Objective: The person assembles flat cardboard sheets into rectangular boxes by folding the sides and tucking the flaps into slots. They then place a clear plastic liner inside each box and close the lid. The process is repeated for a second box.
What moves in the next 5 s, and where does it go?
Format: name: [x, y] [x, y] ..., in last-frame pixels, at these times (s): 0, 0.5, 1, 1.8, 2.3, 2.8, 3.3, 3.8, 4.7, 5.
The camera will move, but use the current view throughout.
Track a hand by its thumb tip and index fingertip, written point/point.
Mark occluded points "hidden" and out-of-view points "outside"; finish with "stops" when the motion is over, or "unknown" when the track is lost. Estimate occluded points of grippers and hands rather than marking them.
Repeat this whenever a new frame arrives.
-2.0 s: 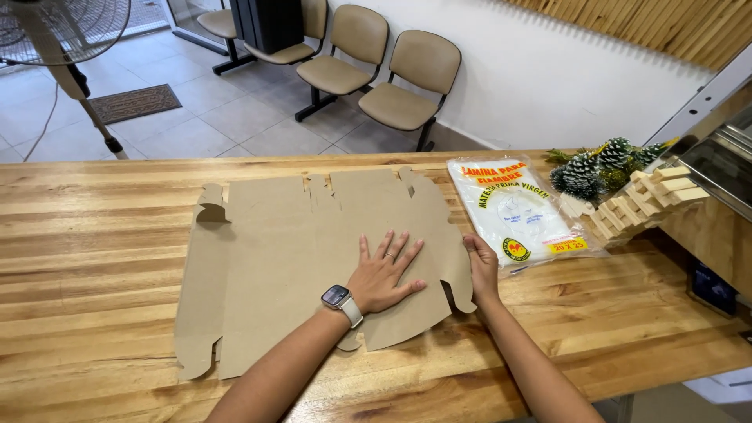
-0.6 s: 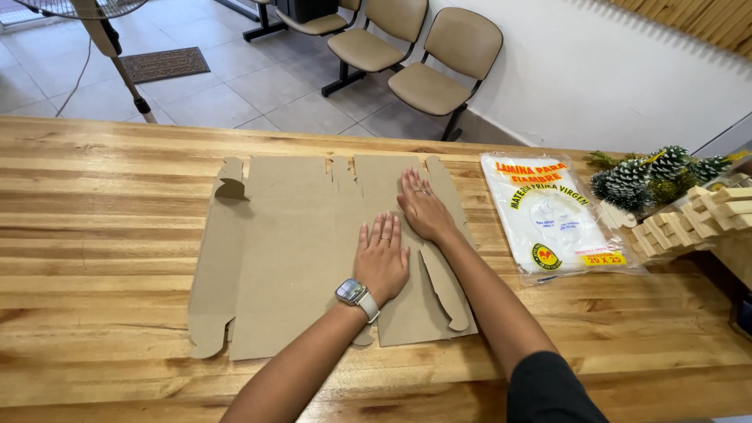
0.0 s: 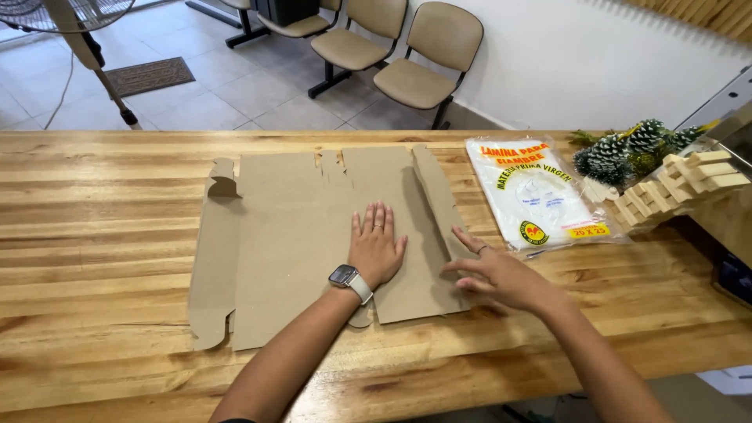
left hand: [406, 237]/[389, 209] [408, 236]/[390, 208] [406, 236]/[389, 209] [226, 209]/[209, 166] [302, 209]/[295, 170] [301, 204]/[307, 155] [300, 182]/[295, 177] [328, 211]/[307, 190] [321, 216]/[312, 189] [321, 215]/[312, 188]
right hand: [454, 284]/[439, 271] [469, 266]/[476, 265] [448, 279]/[468, 219] [365, 309]/[358, 263] [339, 306]/[328, 270] [337, 308]/[326, 268] [336, 304]/[326, 264] [338, 292]/[325, 264] [337, 196]/[335, 175] [336, 206]/[334, 177]

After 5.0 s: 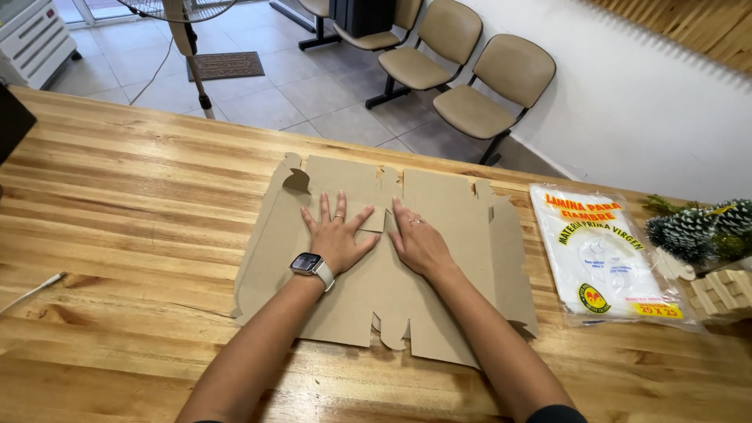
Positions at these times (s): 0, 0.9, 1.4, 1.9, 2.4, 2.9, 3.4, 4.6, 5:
brown cardboard folding box: [388, 264] [386, 261] [391, 263] [393, 260] [389, 257] [392, 259] [392, 257] [402, 271] [398, 276]
left hand: [377, 235]/[372, 206] [378, 232]/[366, 205] [380, 234]/[367, 206] [379, 230]/[367, 203] [378, 228]/[366, 202] [378, 229]/[366, 204] [385, 226]/[334, 197] [487, 316]/[475, 322] [484, 329]/[477, 324]
right hand: [394, 229]/[396, 199] [448, 236]/[454, 191] [428, 257]/[435, 221] [425, 251]/[428, 216] [501, 219]/[514, 192] [517, 250]/[492, 230] [547, 287]/[537, 252] [517, 322]/[525, 324] [513, 329]/[520, 328]

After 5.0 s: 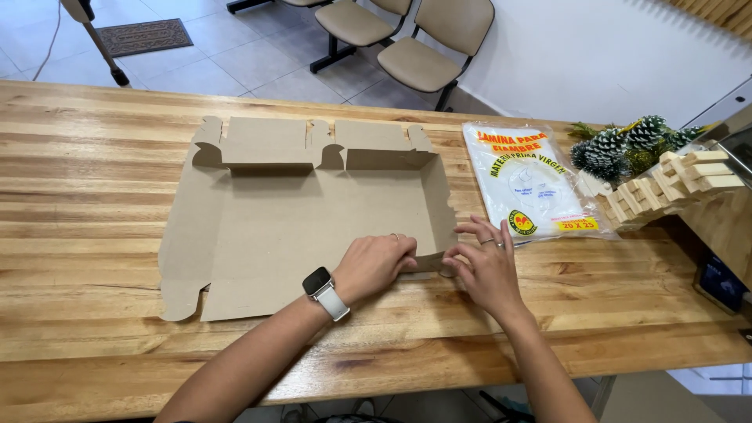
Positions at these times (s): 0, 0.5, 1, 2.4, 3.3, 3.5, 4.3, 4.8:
brown cardboard folding box: [325, 226] [324, 225] [325, 225] [330, 221] [327, 221] [330, 224] [340, 220] [356, 216]
left hand: [411, 262]/[405, 260] [397, 160]/[400, 146] [394, 164]/[398, 165] [168, 298]/[200, 276] [223, 258]/[219, 256] [226, 261]/[221, 260] [211, 173]/[214, 154] [236, 157]/[243, 153]
right hand: [442, 261]/[448, 259] [434, 167]/[435, 146] [437, 160]/[435, 152] [282, 308]/[268, 277] [278, 277]/[273, 277] [275, 279]/[275, 279] [272, 203]/[277, 195] [277, 155]/[280, 152]

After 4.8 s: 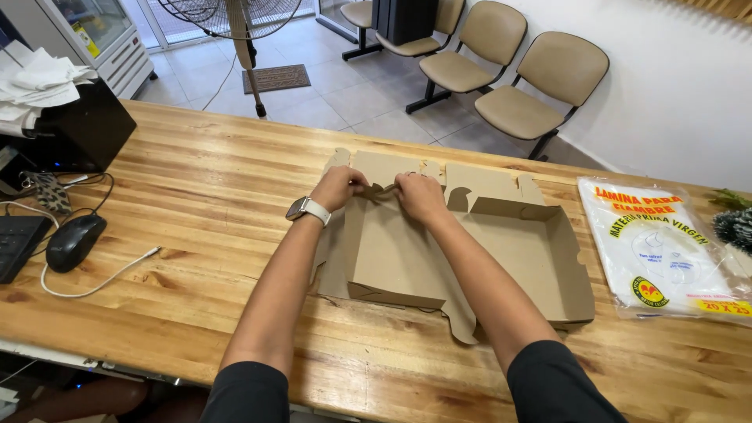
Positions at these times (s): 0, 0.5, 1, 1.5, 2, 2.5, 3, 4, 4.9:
brown cardboard folding box: [461, 256] [461, 262] [459, 262] [468, 269] [474, 271] [461, 266] [471, 258] [486, 243] [494, 221]
left hand: [362, 189]/[368, 186] [365, 187]/[370, 183] [361, 189]/[362, 183] [372, 194]/[374, 190] [385, 201]/[393, 204] [421, 211]/[415, 195] [457, 315]/[465, 315] [454, 292]/[444, 299] [412, 262]/[423, 244]
right hand: [396, 191]/[399, 189] [412, 195]/[399, 191] [405, 196]/[396, 198] [407, 201]/[402, 203] [410, 200]/[402, 196] [481, 205]/[469, 198] [506, 332]/[509, 318] [508, 294]/[511, 295] [553, 272]/[546, 262]

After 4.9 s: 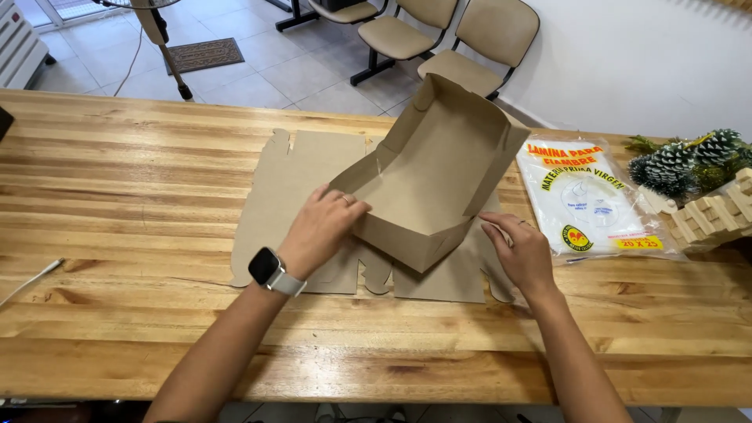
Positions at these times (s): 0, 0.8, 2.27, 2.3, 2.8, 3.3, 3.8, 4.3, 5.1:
brown cardboard folding box: [429, 182] [464, 202] [496, 211] [494, 211] [467, 198] [460, 210] [467, 203] stops
clear plastic liner sheet: hidden hidden hidden hidden hidden hidden hidden [585, 206] [630, 223]
left hand: [351, 232]/[360, 212] [397, 232]/[396, 214] [426, 254]/[433, 253] [424, 249]/[431, 247] [427, 289]/[441, 257] [457, 284]/[447, 272] [548, 266]/[543, 252] [564, 218]/[571, 198] [615, 239]/[638, 202]
right hand: [486, 226]/[479, 216] [432, 299]/[435, 253] [452, 275]/[470, 248] [452, 271]/[469, 245] [487, 277]/[475, 271] [491, 288]/[485, 282] [572, 272]/[570, 265] [597, 197]/[610, 182] [649, 207]/[681, 199]

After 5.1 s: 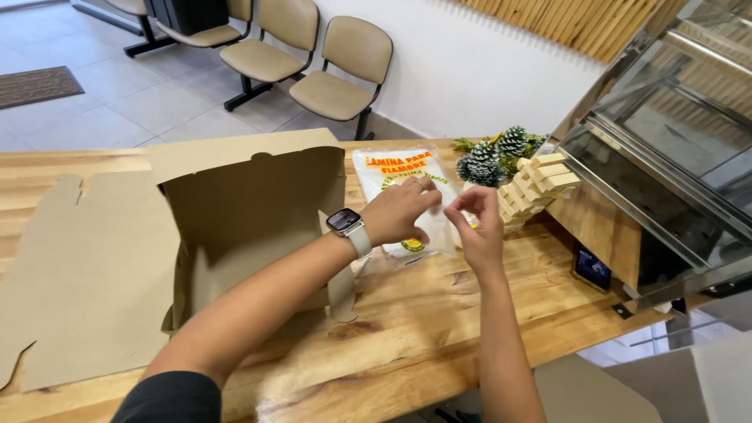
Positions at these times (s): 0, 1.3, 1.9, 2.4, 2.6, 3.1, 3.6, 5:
brown cardboard folding box: [259, 233] [259, 233] [271, 213] [264, 205] [266, 206] [268, 209] [269, 214] [237, 225]
clear plastic liner sheet: [432, 226] [220, 304] [257, 259] [247, 263] [249, 254] [236, 264] stops
left hand: [424, 243]/[436, 206] [221, 258]/[209, 194] [233, 320]/[276, 287] [218, 265]/[200, 224] [240, 252]/[213, 214] [250, 262]/[271, 238] [262, 277]/[263, 244] [174, 189]/[172, 145]
right hand: [444, 209]/[464, 198] [263, 223]/[267, 184] [282, 221]/[286, 216] [284, 222]/[287, 218] [293, 214]/[297, 212] [279, 224]/[293, 229] [254, 251]/[232, 218] [313, 177]/[311, 128]

